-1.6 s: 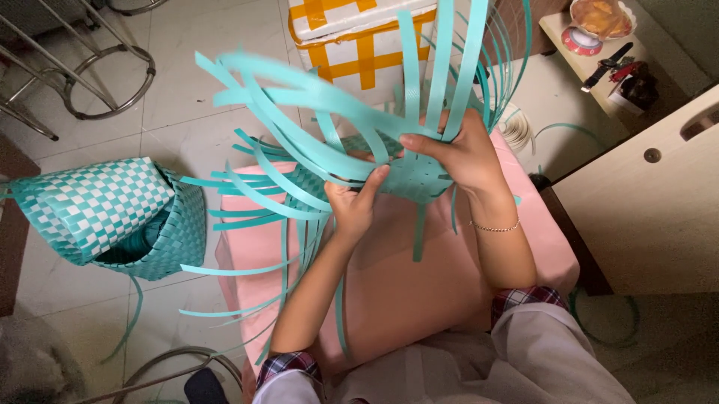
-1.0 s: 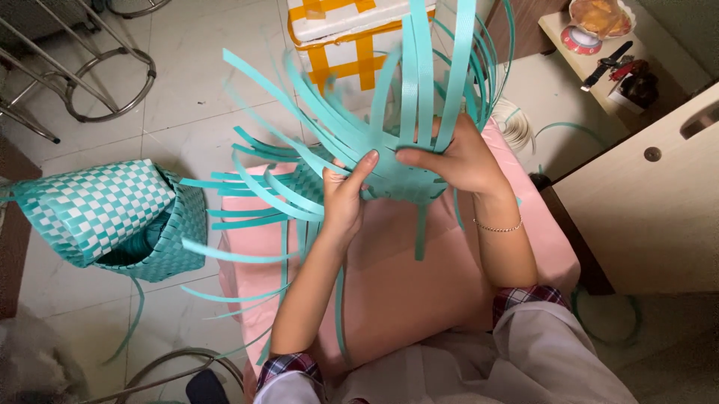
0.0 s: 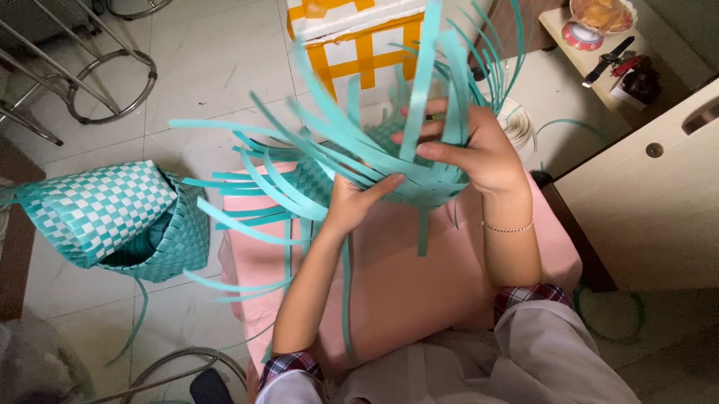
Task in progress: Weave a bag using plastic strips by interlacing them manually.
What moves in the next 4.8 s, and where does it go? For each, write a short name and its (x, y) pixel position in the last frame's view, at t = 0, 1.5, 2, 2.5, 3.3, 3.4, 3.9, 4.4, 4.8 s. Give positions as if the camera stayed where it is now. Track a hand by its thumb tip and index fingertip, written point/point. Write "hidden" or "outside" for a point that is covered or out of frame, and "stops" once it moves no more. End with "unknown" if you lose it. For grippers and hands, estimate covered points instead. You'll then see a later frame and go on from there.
partly woven teal plastic-strip bag: (399, 168) (404, 163) (404, 161) (403, 161) (412, 161) (411, 161) (408, 163) stops
left hand: (402, 176)/(395, 156) (387, 159)/(365, 126) (381, 175)/(365, 144) (364, 159)/(372, 129) (391, 177)/(391, 181) (373, 177)/(381, 189) (382, 161)/(360, 126) (360, 156)/(313, 108) (318, 159)/(226, 132)
right hand: (411, 152)/(407, 117) (487, 72)/(474, 75) (478, 76)/(461, 87) (487, 77)/(469, 90) (494, 81)/(473, 91) (485, 84)/(465, 95) (486, 90)/(465, 99) (492, 84)/(469, 92) (479, 87)/(457, 99)

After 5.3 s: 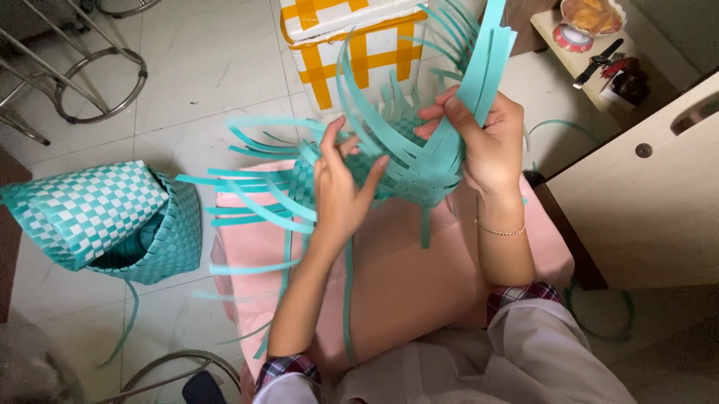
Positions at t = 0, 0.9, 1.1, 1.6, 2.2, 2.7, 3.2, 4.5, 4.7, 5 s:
partly woven teal plastic-strip bag: (395, 166) (402, 163) (402, 164) (393, 167) (395, 167) (393, 170) (389, 168) (379, 166) stops
left hand: (388, 160)/(341, 122) (381, 158)/(383, 158) (402, 177)/(401, 174) (372, 150)/(346, 113) (335, 151)/(258, 113) (392, 178)/(392, 179) (392, 202)/(388, 193) (425, 191)/(418, 180) (421, 182)/(417, 171) (423, 186)/(423, 172)
right hand: (444, 100)/(437, 104) (450, 98)/(439, 106) (447, 99)/(437, 107) (423, 112)/(423, 120) (433, 114)/(436, 112) (406, 129)/(399, 109) (409, 135)/(406, 120) (442, 132)/(478, 107) (433, 141)/(477, 103) (438, 141)/(474, 115)

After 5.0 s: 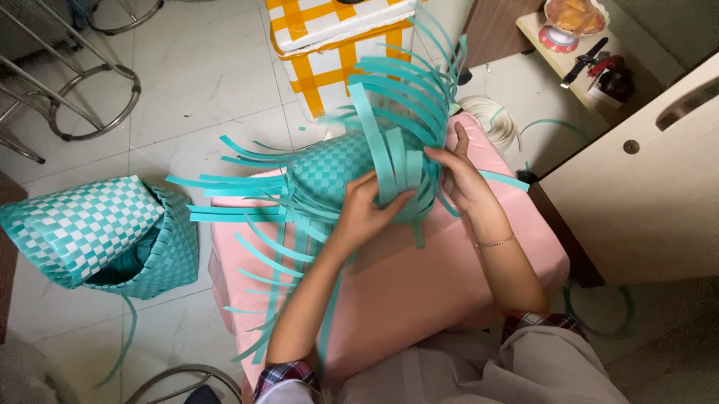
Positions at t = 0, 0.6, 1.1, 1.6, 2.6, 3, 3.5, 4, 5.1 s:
partly woven teal plastic-strip bag: (368, 171) (367, 168) (371, 170) (366, 167) (388, 162) stops
left hand: (411, 190)/(410, 177) (411, 191)/(408, 184) (400, 186)/(389, 163) (395, 199)/(377, 196) (390, 234)/(382, 234) (380, 180)/(383, 177) (390, 174)/(393, 169) (384, 174)/(384, 150) (384, 179)/(391, 159)
right hand: (425, 146)/(460, 119) (442, 147)/(448, 121) (441, 145)/(446, 120) (388, 212)/(387, 185) (426, 158)/(436, 144) (426, 158)/(436, 142) (428, 155)/(437, 143) (424, 149)/(437, 138) (420, 155)/(431, 127)

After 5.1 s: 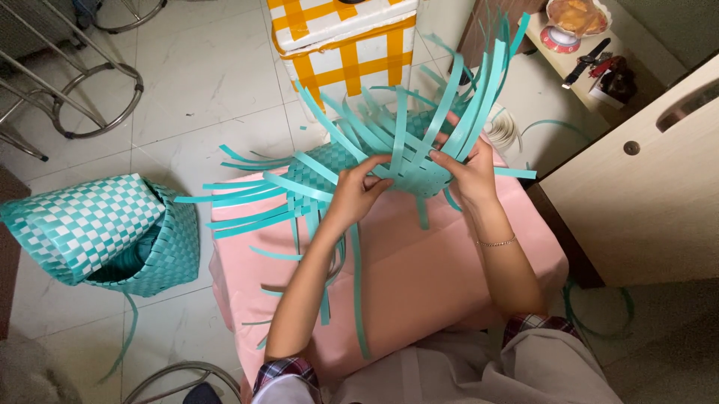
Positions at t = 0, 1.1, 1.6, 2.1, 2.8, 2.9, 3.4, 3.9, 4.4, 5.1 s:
partly woven teal plastic-strip bag: (393, 159) (396, 157) (394, 159) (393, 160) (393, 158) (393, 158) (395, 156) (379, 156) stops
left hand: (387, 180)/(393, 161) (392, 170)/(383, 153) (378, 165)/(372, 167) (372, 167)/(375, 162) (388, 171)/(379, 172) (388, 172)/(379, 172) (384, 169)/(374, 174) (380, 172)/(377, 168) (376, 170)/(364, 178) (372, 162)/(358, 152)
right hand: (422, 157)/(434, 129) (463, 129)/(461, 124) (452, 143)/(451, 139) (444, 153)/(441, 151) (445, 137)/(478, 114) (450, 134)/(499, 107) (435, 134)/(491, 114) (380, 133)/(365, 128) (391, 185)/(381, 153) (396, 147)/(376, 133)

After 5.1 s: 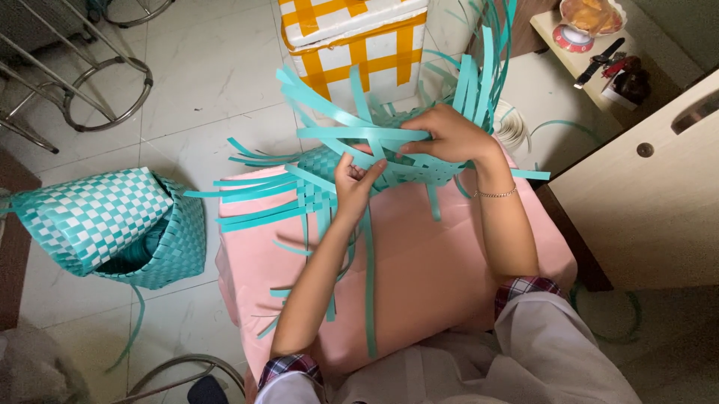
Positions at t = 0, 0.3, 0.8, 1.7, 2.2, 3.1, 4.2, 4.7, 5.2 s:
left hand: (382, 161)/(367, 150) (379, 157)/(371, 146) (378, 155)/(375, 150) (397, 165)/(380, 154) (384, 158)/(382, 154) (387, 154)/(381, 164) (393, 166)/(339, 131) (392, 164)/(371, 154) (393, 161)/(374, 150)
right hand: (407, 146)/(387, 131) (407, 142)/(389, 126) (405, 136)/(386, 116) (401, 138)/(383, 126) (398, 145)/(391, 133) (396, 137)/(391, 125) (395, 137)/(389, 118) (398, 152)/(390, 132) (394, 149)/(387, 134)

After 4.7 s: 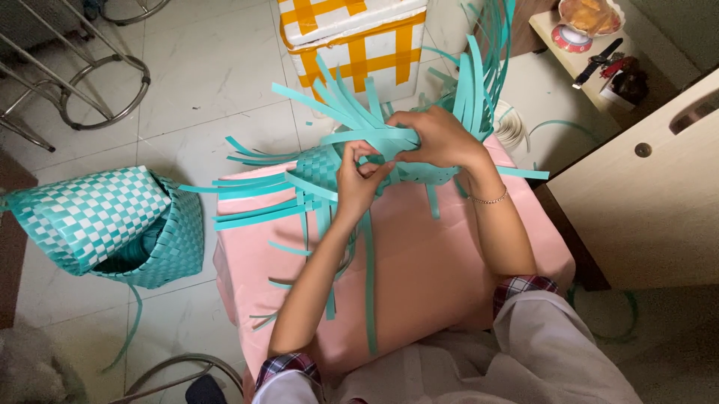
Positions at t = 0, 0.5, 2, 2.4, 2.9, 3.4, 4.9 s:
left hand: (391, 164)/(370, 153) (392, 161)/(374, 149) (382, 165)/(377, 152) (384, 158)/(381, 148) (377, 158)/(378, 166) stops
right hand: (397, 151)/(389, 132) (394, 148)/(386, 134) (396, 141)/(401, 135) (395, 141)/(400, 135) (395, 145)/(385, 136) (394, 137)/(387, 125) (383, 136)/(379, 128)

